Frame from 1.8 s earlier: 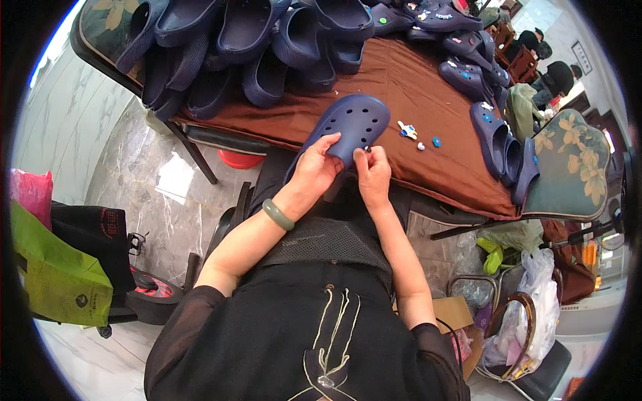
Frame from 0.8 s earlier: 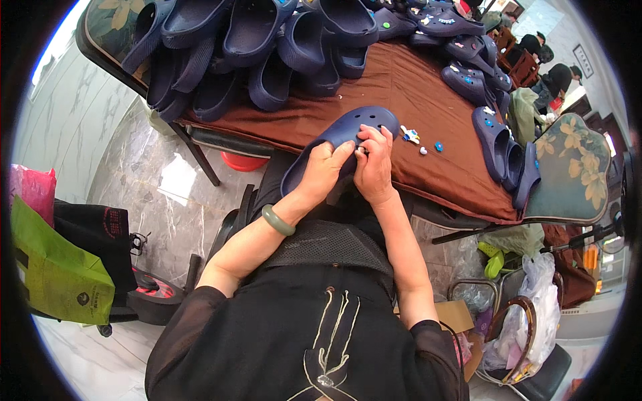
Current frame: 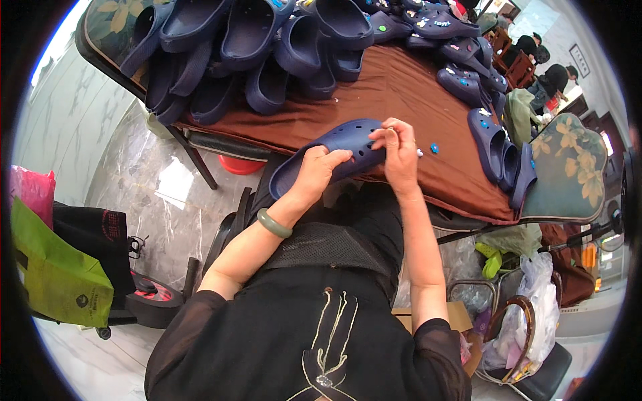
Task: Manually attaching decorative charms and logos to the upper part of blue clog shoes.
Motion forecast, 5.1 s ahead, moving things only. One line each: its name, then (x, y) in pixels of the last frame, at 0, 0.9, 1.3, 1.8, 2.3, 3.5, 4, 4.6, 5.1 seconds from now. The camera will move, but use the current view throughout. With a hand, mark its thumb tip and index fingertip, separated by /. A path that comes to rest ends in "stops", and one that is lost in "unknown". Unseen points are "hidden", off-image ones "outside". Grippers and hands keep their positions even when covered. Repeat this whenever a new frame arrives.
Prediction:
white astronaut charm: (404, 133) (401, 128) (365, 126) (363, 127) (380, 141) (375, 139) (375, 150) (367, 132) (365, 133)
round blue charm: (434, 148) (434, 148) (434, 148) (434, 148) (434, 148) (434, 148) (434, 148) (433, 145) (377, 140)
left hand: (348, 156)/(352, 159) (344, 137)/(357, 136) (346, 141)/(357, 140) (349, 152)/(352, 144) (353, 176)/(359, 153) (333, 146)/(361, 132) (353, 176)/(365, 152) (342, 167)/(352, 148) (343, 177)/(354, 147)
right hand: (391, 127)/(388, 125) (404, 130)/(406, 124) (375, 131)/(377, 121) (376, 136)/(373, 126) (387, 139)/(392, 126) (374, 150)/(376, 130) (375, 148)/(380, 134) (431, 146)/(436, 143) (382, 143)/(384, 136)

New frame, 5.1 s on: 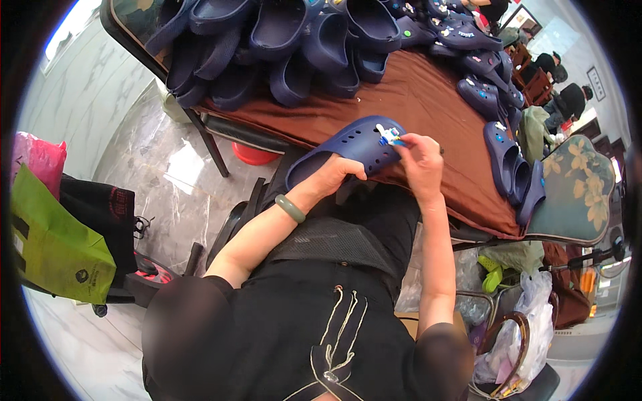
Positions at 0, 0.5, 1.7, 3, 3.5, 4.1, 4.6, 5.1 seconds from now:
navy clog (white and blue charms): (349, 148) (331, 157) (333, 161) (334, 154) (334, 161) (331, 158) (340, 184) (367, 136)
white astronaut charm: (387, 134) hidden hidden (384, 184) (384, 194) (380, 199) (376, 203) (391, 117)
round blue charm: (398, 142) (347, 137) hidden hidden (360, 169) (355, 169) (350, 169) (359, 121)
left hand: (362, 175)/(375, 147) (363, 176)/(376, 145) (353, 149)/(358, 147) (354, 157)/(359, 146) (359, 176)/(363, 156) (360, 182)/(367, 168) (343, 172)/(350, 165) (351, 115)/(361, 118)
right hand: (401, 146)/(404, 139) (355, 135)/(355, 130) (359, 166)/(359, 148) (362, 166)/(364, 144) (368, 176)/(367, 142) (368, 181)/(371, 146) (367, 169)/(370, 154) (437, 162)/(440, 157)

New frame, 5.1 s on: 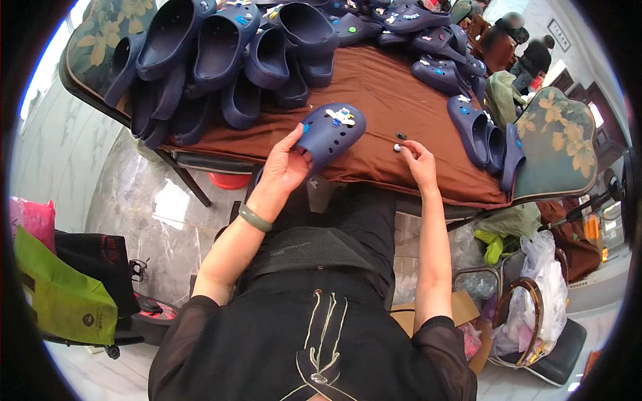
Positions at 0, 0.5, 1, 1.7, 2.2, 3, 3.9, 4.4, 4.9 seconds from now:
navy clog (white and blue charms): (321, 140) (311, 140) (309, 142) (309, 145) stops
small round white charm: (397, 147) (397, 147) (397, 147) (397, 147) (397, 147) (397, 147) (397, 149) (346, 135) (339, 135)
small black-backed charm: (401, 136) (401, 137) (334, 146) (328, 149) (330, 146) (331, 147) hidden hidden hidden
left hand: (300, 124)/(313, 124) (322, 147)/(326, 133) (324, 147)/(330, 152) (326, 151)/(327, 151) (329, 146)/(327, 144) (331, 150)/(327, 154) (334, 155)/(324, 155) (335, 157)/(328, 151) (335, 156)/(327, 151)
right hand: (403, 149)/(405, 144) (401, 131)/(405, 130) (339, 146)/(336, 144) (332, 147)/(336, 164) (329, 145)/(340, 164) (337, 144)/(336, 163) (394, 148)/(396, 144) (346, 140)/(351, 133) (346, 144)/(342, 134)

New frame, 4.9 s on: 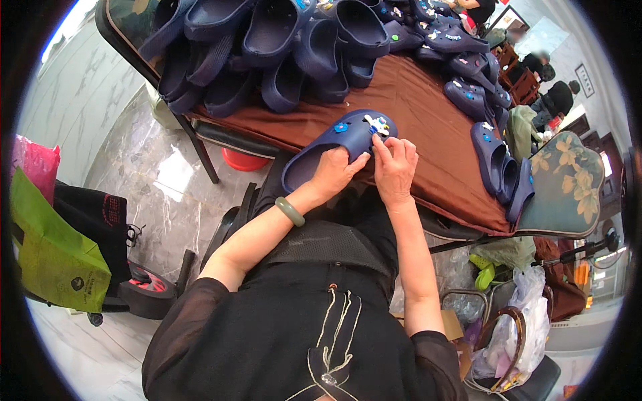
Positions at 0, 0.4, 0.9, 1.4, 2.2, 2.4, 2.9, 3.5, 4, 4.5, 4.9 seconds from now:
navy clog (white and blue charms): (340, 143) (339, 145) (336, 143) (340, 143) (345, 144) (348, 144) (434, 153) (516, 174) (509, 185) (510, 178) (494, 205)
white astronaut charm: (377, 124) (378, 125) (378, 122) (380, 125) (376, 124) (377, 126) (446, 128) (522, 145) (515, 161) (512, 156) (474, 227)
round blue charm: (341, 127) (341, 128) (343, 122) (345, 127) (340, 125) (341, 128) (414, 138) (510, 155) (509, 175) (508, 174) (510, 188)
small round white charm: (377, 138) (378, 137) (379, 134) (379, 138) (375, 139) (377, 142) (451, 149) hidden hidden hidden (475, 214)
small black-backed charm: hidden hidden hidden hidden hidden hidden (434, 167) hidden hidden hidden (484, 199)
left hand: (367, 158)/(358, 151) (368, 158)/(358, 153) (368, 149)/(361, 143) (371, 158)/(362, 150) (364, 158)/(356, 152) (364, 158)/(359, 153) (424, 176)/(422, 176) (370, 205)/(372, 199) (368, 211)/(367, 205) (367, 212)/(366, 206) (362, 210)/(363, 205)
right hand: (378, 148)/(378, 138) (378, 144)/(380, 137) (382, 132)/(382, 131) (377, 142)/(381, 139) (372, 140)/(390, 125) (377, 145)/(393, 131) (380, 196)/(406, 172) (514, 185)/(519, 188) (507, 205)/(515, 206) (511, 178)/(512, 182) (504, 207)/(502, 197)

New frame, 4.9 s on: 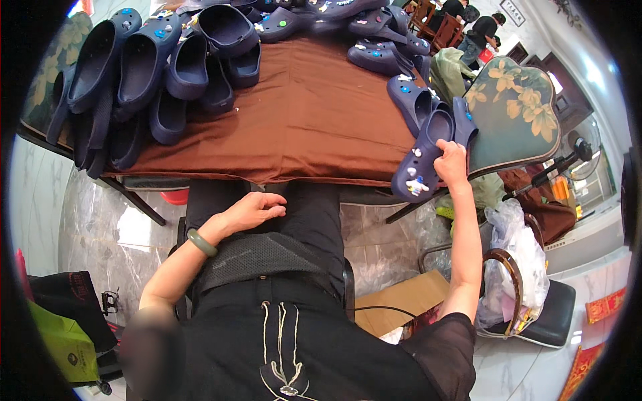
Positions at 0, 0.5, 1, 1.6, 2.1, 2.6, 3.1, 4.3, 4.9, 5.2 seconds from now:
navy clog (white and blue charms): (423, 157) (440, 135) (435, 125) (449, 129) (429, 114) stops
white astronaut charm: (416, 185) (457, 157) (443, 149) (468, 135) (440, 123) stops
round blue charm: (446, 131) (455, 150) (448, 122) (463, 114) (437, 101) stops
small round white charm: (411, 171) (446, 152) (434, 142) (430, 130) (426, 120) stops
small black-backed charm: (416, 152) (437, 138) (424, 128) (449, 124) (415, 111) stops
navy clog (blue charms): (464, 124) (464, 124) (464, 124) (464, 124) (460, 120) (478, 140) (375, 131) (491, 128) (472, 130) (464, 123)
left hand: (282, 210)/(284, 204) (281, 210)/(281, 204) (274, 211)/(275, 205) (276, 211)/(277, 204) (271, 216)/(269, 208) (276, 220)/(274, 212) (352, 178)/(354, 151) (267, 174)/(282, 190) stops
right hand: (444, 154)/(438, 144) (444, 119)/(443, 119) (444, 131)/(470, 128) (466, 129)/(470, 122) (453, 134)/(464, 138) (476, 144)/(484, 151) (357, 214)/(377, 200) (490, 156)/(510, 142) (468, 151)/(480, 135) (448, 152)/(462, 129)

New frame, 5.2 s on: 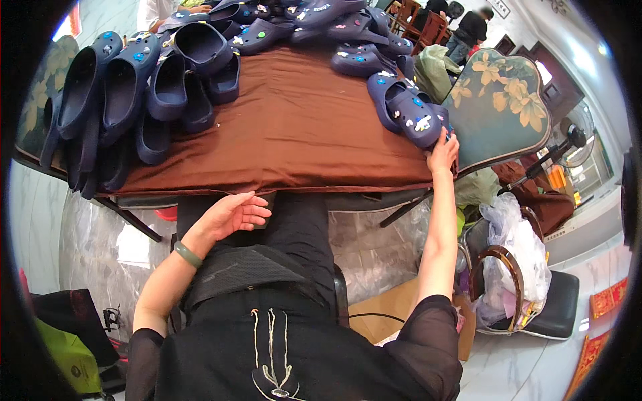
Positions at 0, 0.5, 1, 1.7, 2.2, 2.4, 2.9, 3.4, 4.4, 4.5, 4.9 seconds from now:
navy clog (blue charms): (441, 120) (426, 129) stops
navy clog (yellow charms): (202, 47) (202, 47) (202, 47) (212, 36) (239, 69) (233, 158) (228, 169) (224, 199) (217, 201) (217, 203) (214, 205)
white cross-shaped charm: hidden hidden hidden hidden (255, 24) (281, 124) (263, 128) (254, 149) (248, 150) (246, 156) (244, 163)
left hand: (249, 192)/(263, 204) (245, 194)/(259, 205) (211, 73)/(223, 86) (226, 46)/(226, 58) (221, 106)/(228, 94) (196, 155)/(203, 147) (238, 129)/(255, 138) (235, 176)/(248, 170) (239, 190)/(239, 171) stops
right hand: (433, 151)/(446, 127) (426, 145)/(430, 117) (323, 128)/(329, 119) unknown

